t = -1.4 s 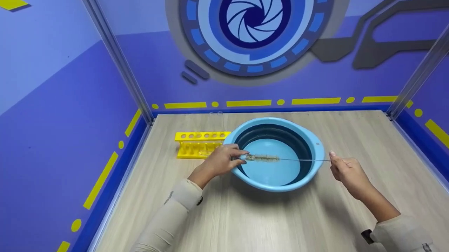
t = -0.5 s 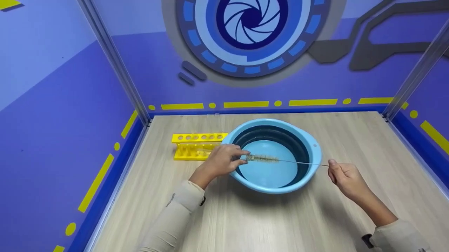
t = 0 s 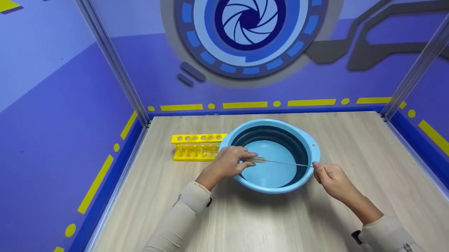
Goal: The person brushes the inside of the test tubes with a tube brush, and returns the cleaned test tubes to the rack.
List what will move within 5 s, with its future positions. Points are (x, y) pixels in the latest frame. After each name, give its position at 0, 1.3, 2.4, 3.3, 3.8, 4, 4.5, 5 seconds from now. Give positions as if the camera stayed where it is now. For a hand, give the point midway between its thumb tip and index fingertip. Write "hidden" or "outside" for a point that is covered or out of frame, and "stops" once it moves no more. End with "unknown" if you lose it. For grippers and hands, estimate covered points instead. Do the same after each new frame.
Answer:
wire tube brush: (275, 162) (258, 162) (256, 158) (263, 164) (272, 167) (276, 168) (282, 170) (285, 165)
clear glass test tube: (232, 155) (245, 160) (243, 156) (237, 159) (231, 160) (229, 161) (226, 162) (223, 157)
left hand: (259, 162) (274, 165) (272, 162) (263, 166) (257, 166) (257, 167) (253, 167) (250, 160)
right hand: (318, 176) (291, 178) (292, 176) (302, 179) (314, 183) (319, 184) (325, 186) (334, 179)

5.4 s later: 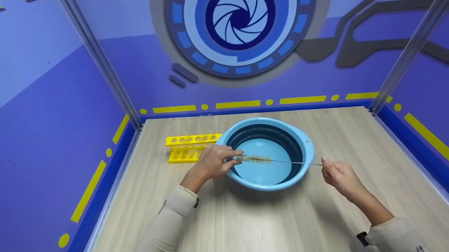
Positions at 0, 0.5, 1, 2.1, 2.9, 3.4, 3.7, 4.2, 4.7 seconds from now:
wire tube brush: (281, 162) (283, 159) (286, 161) (275, 162) (254, 163) (255, 165) (257, 171) (260, 169) (271, 170)
clear glass test tube: (220, 156) (216, 158) (220, 158) (227, 156) (240, 160) (241, 162) (240, 167) (225, 164) (213, 166)
left hand: (245, 159) (244, 161) (247, 161) (257, 161) (273, 167) (269, 173) (263, 176) (248, 173) (239, 173)
right hand: (328, 173) (332, 171) (334, 176) (318, 175) (289, 178) (289, 180) (288, 182) (299, 179) (313, 179)

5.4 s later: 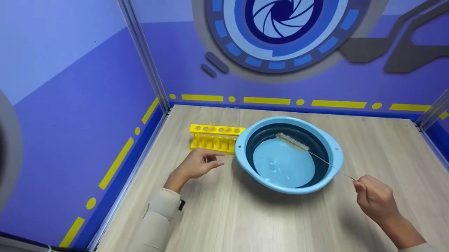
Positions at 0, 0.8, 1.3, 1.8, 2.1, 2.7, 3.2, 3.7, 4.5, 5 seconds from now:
wire tube brush: (317, 157) (309, 157) (306, 160) (306, 164) (306, 165) (301, 164) (299, 164) (301, 163) (294, 155) (294, 155)
clear glass test tube: (201, 158) (196, 153) (199, 153) (202, 150) (202, 141) (206, 118) (212, 116) (213, 120) (217, 124) (218, 125)
left hand: (227, 161) (219, 150) (221, 152) (222, 149) (221, 140) (220, 109) (224, 104) (227, 111) stops
right hand: (359, 191) (348, 186) (346, 188) (344, 189) (343, 188) (335, 186) (332, 184) (329, 177) (321, 170) (320, 170)

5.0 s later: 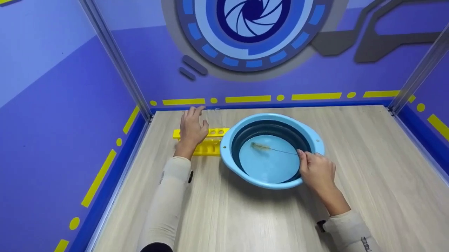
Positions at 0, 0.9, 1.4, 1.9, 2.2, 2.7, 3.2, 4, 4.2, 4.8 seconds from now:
wire tube brush: (278, 150) (276, 151) (276, 150) (276, 150) (277, 151) (285, 153) (288, 155) (288, 150) (292, 152) (303, 143)
clear glass test tube: (212, 129) (212, 129) (212, 129) (212, 129) (212, 129) (207, 126) (203, 127) (212, 133) (215, 136) (225, 144)
left hand: (209, 115) (214, 118) (214, 117) (214, 116) (215, 114) (210, 111) (207, 110) (229, 119) (235, 124) (250, 142)
right hand: (303, 162) (302, 162) (304, 163) (303, 164) (303, 163) (315, 164) (319, 161) (319, 156) (328, 157) (349, 158)

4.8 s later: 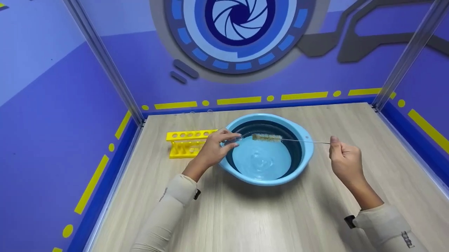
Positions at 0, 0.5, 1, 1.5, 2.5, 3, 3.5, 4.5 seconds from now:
wire tube brush: (293, 140) (290, 141) (287, 144) (277, 146) (266, 149) (251, 151) stops
clear glass test tube: (218, 145) (220, 143) (220, 146) (223, 146) (230, 147) (240, 148) stops
left hand: (242, 142) (244, 142) (244, 146) (247, 149) (257, 151) (268, 153) (267, 156) (271, 154)
right hand: (336, 152) (338, 149) (334, 150) (321, 152) (309, 157) (285, 165) (280, 167) (288, 161)

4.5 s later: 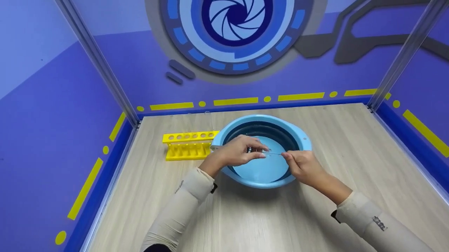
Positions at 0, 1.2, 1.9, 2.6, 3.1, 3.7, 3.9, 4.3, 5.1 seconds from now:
wire tube brush: (250, 151) (248, 154) (247, 159) (256, 159) (263, 157) (266, 152) (269, 153) (274, 154) (273, 155)
clear glass test tube: (240, 149) (238, 151) (235, 155) (224, 154) (221, 152) (216, 148) (216, 149) (214, 149) (209, 151)
left hand: (270, 156) (271, 159) (265, 163) (254, 162) (250, 160) (246, 152) (246, 153) (245, 154) (240, 156)
right hand: (286, 163) (283, 169) (283, 173) (296, 174) (302, 170) (311, 166) (313, 166) (316, 168) (319, 167)

